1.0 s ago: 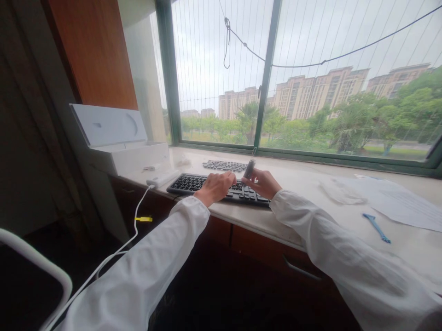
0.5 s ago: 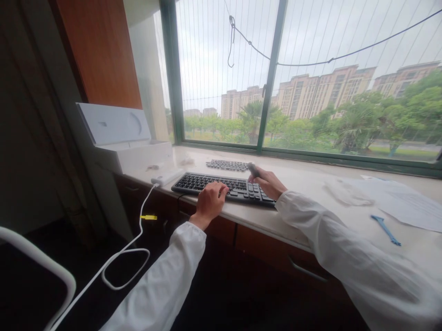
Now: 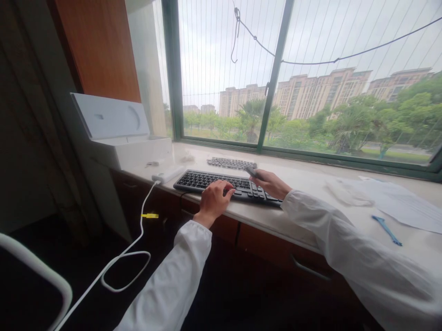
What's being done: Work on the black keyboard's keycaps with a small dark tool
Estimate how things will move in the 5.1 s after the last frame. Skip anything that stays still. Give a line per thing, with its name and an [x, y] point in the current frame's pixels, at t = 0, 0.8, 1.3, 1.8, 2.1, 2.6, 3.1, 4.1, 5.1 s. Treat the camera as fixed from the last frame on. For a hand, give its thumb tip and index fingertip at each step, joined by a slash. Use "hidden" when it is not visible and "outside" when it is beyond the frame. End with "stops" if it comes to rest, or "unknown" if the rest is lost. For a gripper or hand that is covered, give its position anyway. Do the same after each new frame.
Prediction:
small dark keycap puller tool: [253, 173] [249, 174] [246, 173] [249, 170] [249, 171] [247, 176] [252, 163] [277, 174] hidden
right hand: [249, 177]/[252, 183] [245, 185]/[245, 184] [241, 184]/[242, 184] [245, 181]/[247, 181] [243, 181]/[245, 183] [244, 188]/[247, 187] [247, 165]/[251, 173] [278, 176]/[278, 176] [246, 169]/[246, 168]

